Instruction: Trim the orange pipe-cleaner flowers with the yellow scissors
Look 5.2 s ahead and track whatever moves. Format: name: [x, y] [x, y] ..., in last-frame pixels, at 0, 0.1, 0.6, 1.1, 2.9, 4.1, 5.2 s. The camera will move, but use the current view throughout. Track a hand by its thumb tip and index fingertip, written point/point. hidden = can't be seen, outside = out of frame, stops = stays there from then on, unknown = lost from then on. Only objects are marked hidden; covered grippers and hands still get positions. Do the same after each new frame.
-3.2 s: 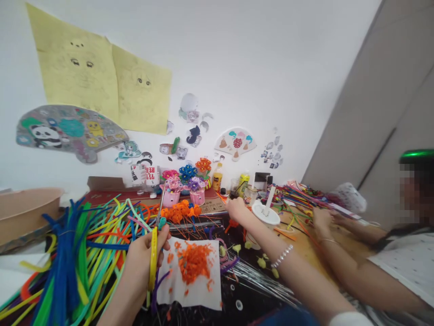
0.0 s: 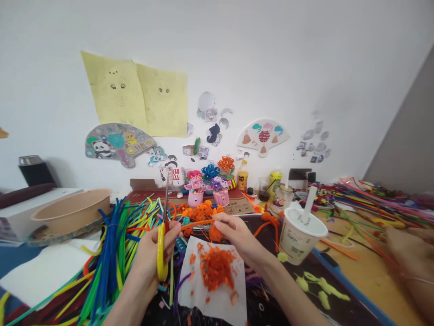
yellow and red handled scissors: [164, 226] [165, 224] [161, 224] [168, 228] [162, 224] [204, 233] [213, 239]
orange pipe-cleaner flower: [214, 229] [216, 228] [217, 230] [211, 247] [215, 247] [215, 240] [222, 241]
left hand: [185, 223]/[179, 231] [186, 225]/[179, 227] [184, 228]/[176, 224] [190, 225]/[183, 229] [184, 219]/[177, 233] [198, 246]/[200, 250] [201, 253]/[197, 238]
right hand: [214, 223]/[213, 227] [216, 221]/[214, 227] [216, 223]/[210, 228] [205, 234]/[205, 222] [220, 246]/[212, 250] [202, 244]/[206, 240] [214, 240]/[211, 232]

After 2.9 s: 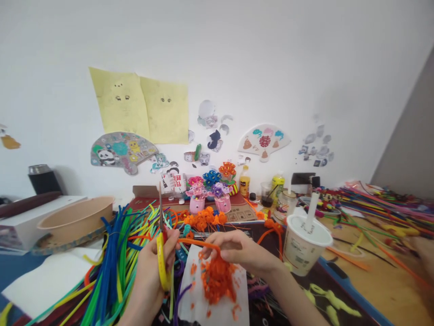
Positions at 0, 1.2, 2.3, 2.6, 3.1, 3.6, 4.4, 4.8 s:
yellow and red handled scissors: [162, 234] [204, 242] [213, 249] [211, 247] [207, 245] [205, 240] [212, 213] [213, 215]
orange pipe-cleaner flower: [215, 258] [215, 249] [221, 251] [225, 248] [221, 243] [218, 239] [240, 224] [238, 225]
left hand: [184, 228]/[177, 242] [198, 256]/[200, 260] [200, 264]/[197, 248] [201, 262]/[199, 244] [201, 259]/[196, 228] [201, 259]/[194, 234] [207, 227]/[208, 206] [207, 225]/[207, 207]
right hand: [220, 257]/[212, 261] [202, 255]/[206, 250] [214, 251]/[210, 241] [214, 248]/[212, 242] [212, 243]/[209, 240] [211, 238]/[212, 243] [232, 215]/[235, 226] [230, 225]/[227, 219]

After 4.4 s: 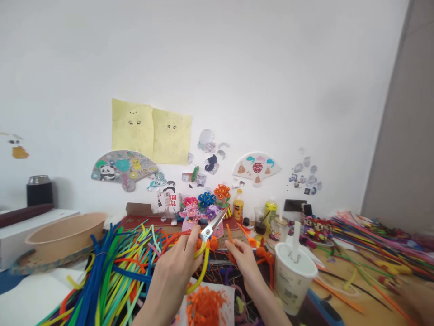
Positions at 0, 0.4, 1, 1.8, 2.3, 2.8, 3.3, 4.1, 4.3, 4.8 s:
yellow and red handled scissors: [205, 235] [206, 238] [191, 238] [201, 244] [208, 251] [209, 254] [210, 255] stops
orange pipe-cleaner flower: [232, 249] [230, 251] [232, 239] [230, 241] [231, 241] [230, 243] [230, 244] stops
left hand: [199, 249]/[201, 228] [200, 248]/[201, 229] [199, 244]/[186, 253] [210, 255]/[203, 254] [211, 261]/[201, 261] [211, 265]/[203, 265] stops
right hand: [224, 239]/[227, 252] [222, 250]/[220, 244] [221, 244]/[224, 240] [222, 242]/[223, 241] [224, 245]/[220, 238] [224, 247]/[220, 242] [224, 246]/[221, 245] [223, 248]/[220, 250] [223, 250]/[221, 251] [222, 250]/[218, 247]

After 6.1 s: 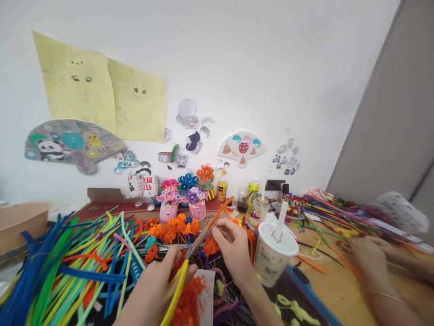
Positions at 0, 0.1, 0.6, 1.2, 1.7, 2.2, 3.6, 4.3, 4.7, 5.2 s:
yellow and red handled scissors: [188, 256] [188, 257] [187, 260] [187, 259] [186, 259] [184, 262] [181, 267] stops
orange pipe-cleaner flower: [211, 242] [211, 241] [208, 245] [206, 248] [204, 250] [206, 255] [196, 263] stops
left hand: [188, 266]/[182, 268] [187, 268]/[181, 272] [191, 271]/[187, 279] [188, 266]/[188, 267] [188, 264]/[186, 271] [186, 268]/[183, 276] [184, 273]/[182, 283] [184, 279]/[187, 279] [185, 275]/[184, 286] [183, 276]/[184, 288]
right hand: [212, 227]/[211, 233] [212, 228]/[211, 233] [209, 230]/[208, 237] [208, 231]/[207, 239] [206, 233]/[203, 241] [209, 231]/[208, 238] [204, 236]/[203, 245] [204, 236]/[201, 246] stops

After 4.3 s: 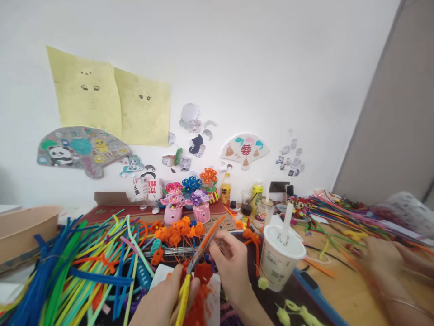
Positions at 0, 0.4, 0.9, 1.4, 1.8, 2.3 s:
left hand: [191, 282]/[193, 282] [191, 278]/[190, 289] [190, 279]/[190, 291] [192, 277]/[183, 295] [191, 282]/[191, 282] [190, 282]/[189, 289]

